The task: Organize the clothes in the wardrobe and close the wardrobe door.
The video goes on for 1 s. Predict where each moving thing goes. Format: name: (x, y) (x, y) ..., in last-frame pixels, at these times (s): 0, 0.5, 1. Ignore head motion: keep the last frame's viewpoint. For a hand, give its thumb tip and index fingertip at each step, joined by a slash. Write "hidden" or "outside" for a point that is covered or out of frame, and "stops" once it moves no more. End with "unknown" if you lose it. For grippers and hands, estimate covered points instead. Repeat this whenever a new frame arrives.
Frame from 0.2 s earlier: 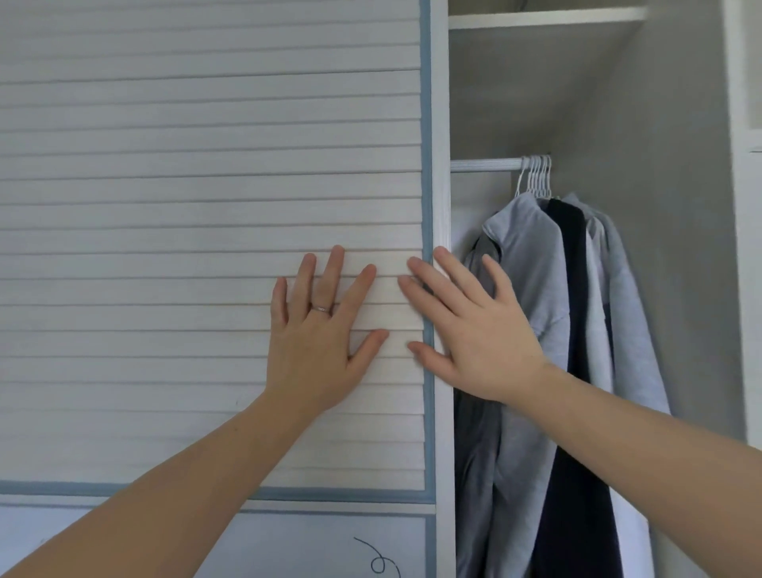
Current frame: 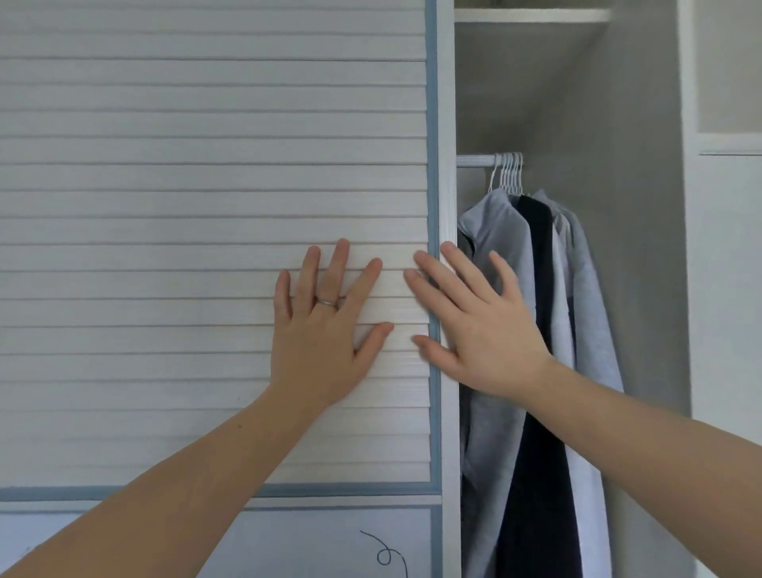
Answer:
white slatted sliding wardrobe door: (226, 277) (321, 284) (388, 286)
left hand: (382, 321)/(368, 264) (468, 321)/(456, 264) (540, 318)/(524, 261)
right hand: (420, 329)/(419, 268) (511, 328)/(509, 268) (588, 332)/(584, 269)

